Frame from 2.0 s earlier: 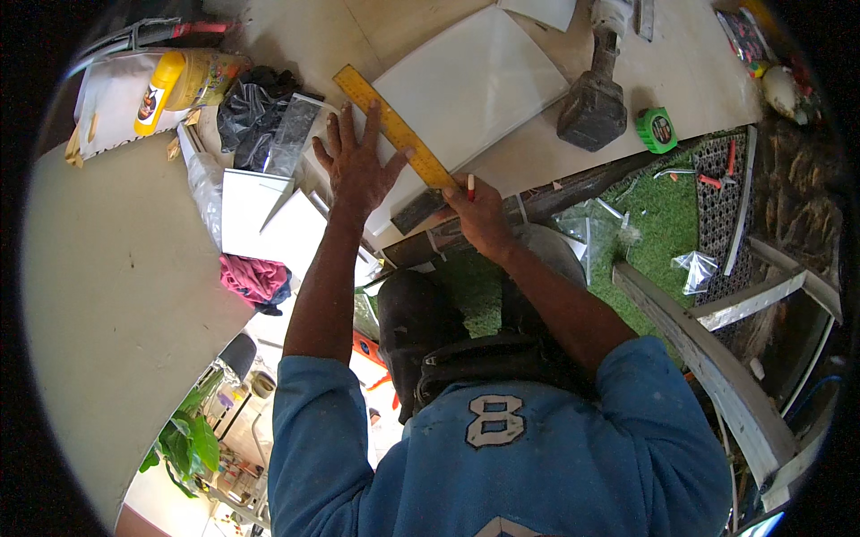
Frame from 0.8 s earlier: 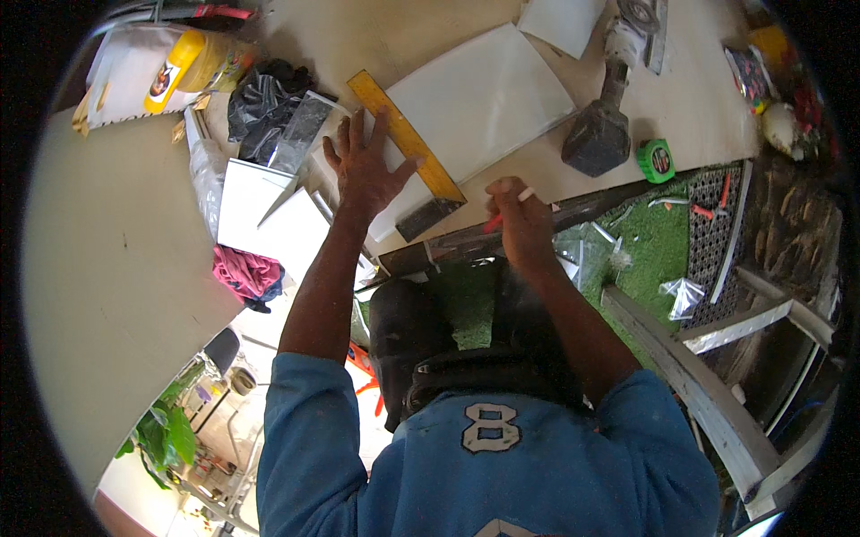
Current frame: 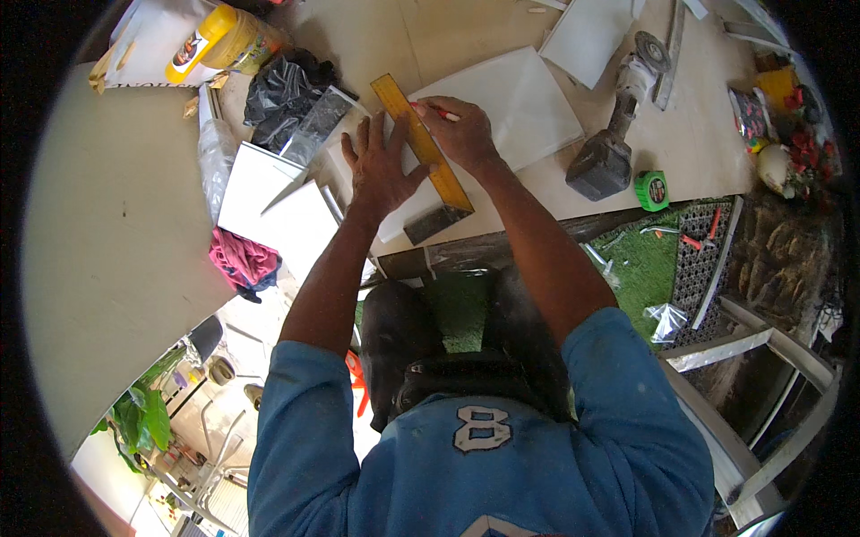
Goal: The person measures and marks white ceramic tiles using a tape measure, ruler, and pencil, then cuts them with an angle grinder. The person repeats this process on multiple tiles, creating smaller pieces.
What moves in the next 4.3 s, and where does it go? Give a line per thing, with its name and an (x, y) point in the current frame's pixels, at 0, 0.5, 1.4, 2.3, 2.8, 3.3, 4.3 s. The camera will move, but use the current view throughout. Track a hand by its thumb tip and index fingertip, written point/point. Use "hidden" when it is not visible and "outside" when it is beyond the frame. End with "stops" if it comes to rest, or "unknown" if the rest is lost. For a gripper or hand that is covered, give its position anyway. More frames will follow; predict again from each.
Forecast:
yellow try square with black handle: (425, 148) (426, 148) (670, 294) (603, 159) stops
red pencil: (438, 111) (514, 227) (629, 333) (670, 154) stops
large white tile: (497, 114) (469, 129) (455, 134) (441, 134) (450, 134) (446, 106) (429, 121)
cordless angle grinder: (619, 118) (619, 118) (619, 118) (619, 118) (622, 120) (621, 175) (505, 221)
left hand: (430, 167)/(402, 115) (431, 164)/(403, 114) (367, 212)/(351, 204) (354, 197)/(342, 195) (430, 209)/(383, 144) (408, 187)/(370, 131) (422, 187)/(378, 137)
right hand: (420, 111)/(423, 109) (491, 216)/(487, 214) (619, 307)/(623, 300) (674, 160)/(680, 159) (627, 93)/(610, 100) (603, 182)/(608, 166) (529, 260)/(548, 227)

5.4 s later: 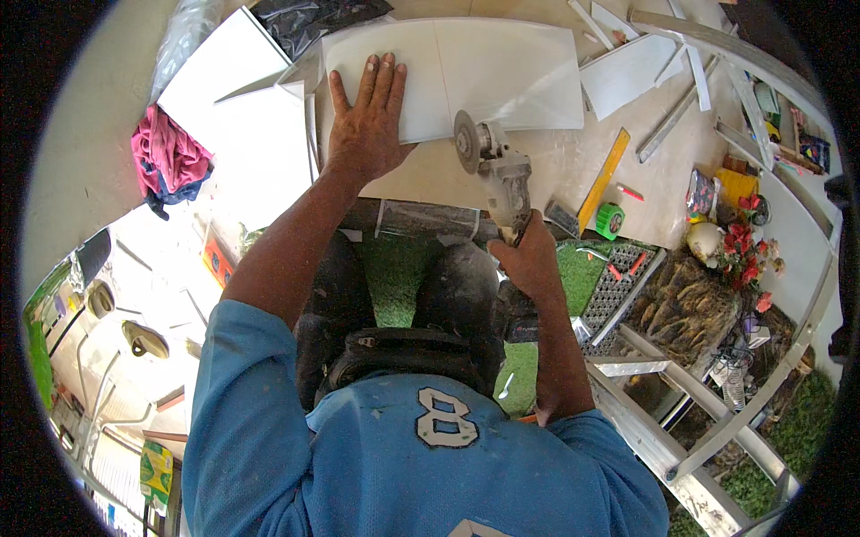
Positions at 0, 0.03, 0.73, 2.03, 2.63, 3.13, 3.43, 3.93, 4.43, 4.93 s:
cordless angle grinder: (508, 199) (508, 199) (506, 192) (505, 185) (503, 170) (501, 162) (501, 156) (500, 146) (497, 135) (494, 122)
right hand: (496, 241)/(520, 220) (497, 241)/(520, 220) (495, 236)/(517, 216) (492, 229)/(516, 210) (489, 215)/(514, 197) (488, 206)/(513, 191) (489, 199)/(513, 182) (488, 190)/(512, 174) (486, 176)/(512, 162) (482, 164)/(505, 154)

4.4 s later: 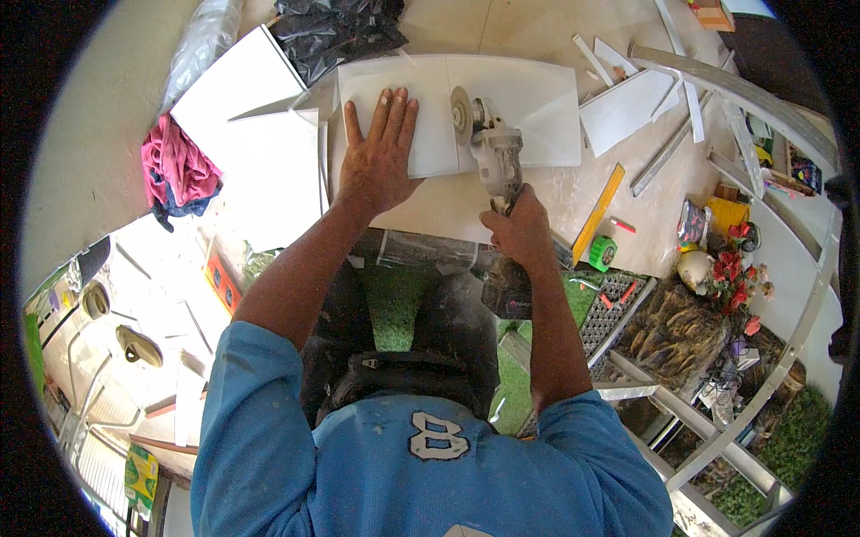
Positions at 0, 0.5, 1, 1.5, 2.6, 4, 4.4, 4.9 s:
large white tile: (446, 113) (445, 115) (447, 116) (451, 118) (497, 112) (497, 112) (502, 108) (495, 105)
cordless angle grinder: (500, 177) (498, 165) (497, 152) (495, 139) (553, 151) (610, 194) (613, 188) (623, 189)
left hand: (420, 175)/(411, 103) (422, 175)/(411, 104) (423, 174)/(410, 104) (422, 176)/(412, 104) (426, 173)/(411, 102) (417, 197)/(408, 185) (466, 154)/(422, 141) (454, 147)/(417, 141)
right hand: (488, 216)/(513, 202) (484, 205)/(506, 195) (484, 192)/(505, 183) (483, 178)/(506, 169) (527, 175)/(524, 169) (613, 181)/(601, 170) (612, 173)/(596, 172) (564, 132)/(573, 129)

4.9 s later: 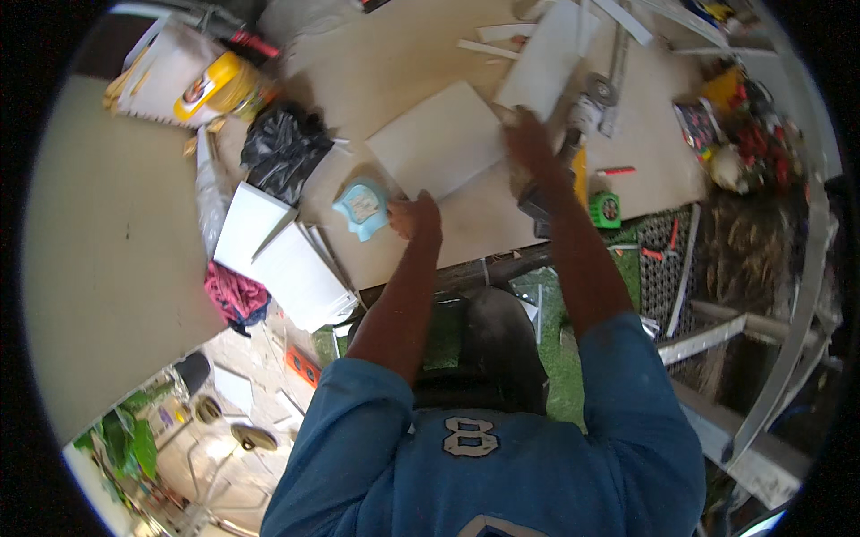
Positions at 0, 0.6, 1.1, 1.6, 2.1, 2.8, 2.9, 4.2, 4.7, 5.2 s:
large white tile: (438, 141) (401, 211) (372, 285) (456, 358) (333, 373) (389, 200) (391, 199) (396, 193) stops
green tape measure: (606, 209) (606, 209) (589, 245) (564, 293) (523, 357) (468, 195) (465, 189) (458, 190) stops
left hand: (427, 192)/(400, 203) (358, 267)/(348, 247) (328, 353)/(326, 328) (384, 403)/(384, 375) (310, 424)/(301, 400) (355, 235)/(351, 221) (354, 231)/(352, 218) (379, 222)/(390, 187) (384, 225)/(398, 192) (386, 224)/(399, 191)
right hand: (504, 125)/(514, 117) (526, 195)/(537, 185) (605, 187)/(619, 194) (453, 377)/(440, 357) (518, 364)/(510, 335) (467, 212)/(464, 188) (459, 207)/(456, 183) (452, 203)/(449, 175) (451, 207)/(448, 179) (454, 210)/(451, 180)

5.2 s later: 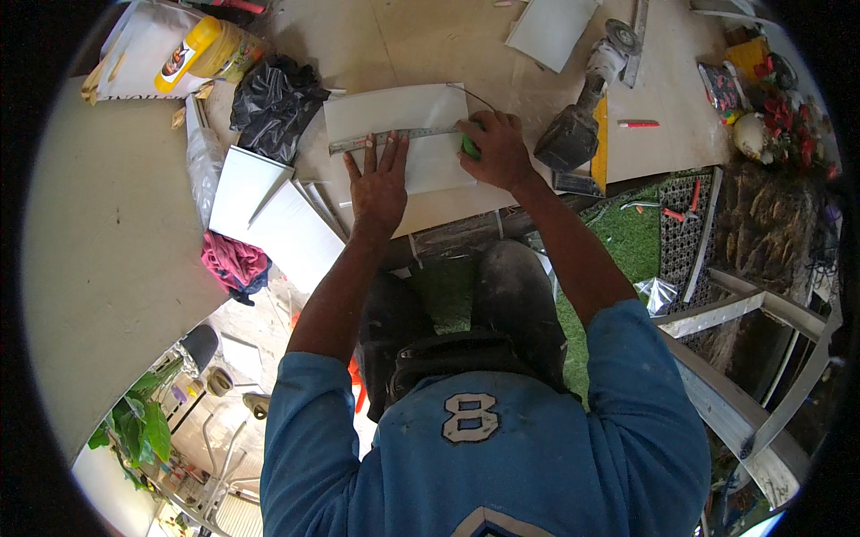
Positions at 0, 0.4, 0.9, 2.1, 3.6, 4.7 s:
red pencil: (638, 124) (638, 124) (638, 124) (495, 150) (476, 137) (662, 146)
large white tile: (402, 142) (402, 139) (401, 139) (403, 143) (403, 142) (381, 135)
green tape measure: (470, 144) (468, 153) (469, 153) (470, 146) hidden (647, 132)
left hand: (390, 176)/(403, 139) (389, 175)/(402, 139) (385, 179)/(400, 142) (391, 178)/(405, 141) (391, 178)/(406, 140) (329, 176)/(321, 172)
right hand: (464, 159)/(460, 126) (462, 162)/(459, 130) (459, 163)/(461, 126) (478, 148)/(480, 144) (446, 135)/(452, 121) (625, 128)/(656, 131)

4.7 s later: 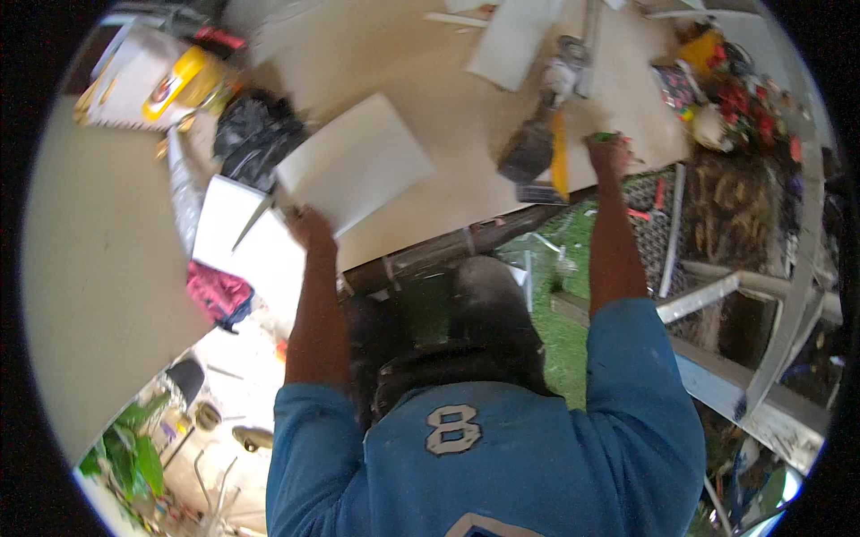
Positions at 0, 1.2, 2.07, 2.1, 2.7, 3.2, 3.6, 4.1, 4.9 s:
yellow try square with black handle: (559, 158) (538, 207) (354, 162) (354, 162) (351, 156) stops
red pencil: (621, 150) (575, 272) (422, 191) (422, 191) (418, 186) (431, 213) (368, 121) (372, 138) (413, 218)
left hand: (306, 205)/(299, 202) (345, 196)/(330, 161) (367, 183)/(344, 147) (367, 183)/(344, 147) (366, 179)/(343, 145) (368, 178)/(343, 144) (368, 177)/(343, 144) (368, 178)/(343, 144) (359, 177)/(339, 145)
right hand: (583, 138)/(614, 137) (547, 281)/(545, 277) (389, 202)/(394, 208) (388, 203)/(394, 209) (386, 201)/(389, 205) (397, 235)/(411, 208) (356, 124)/(351, 118) (359, 140)/(357, 133) (407, 192)/(403, 201)

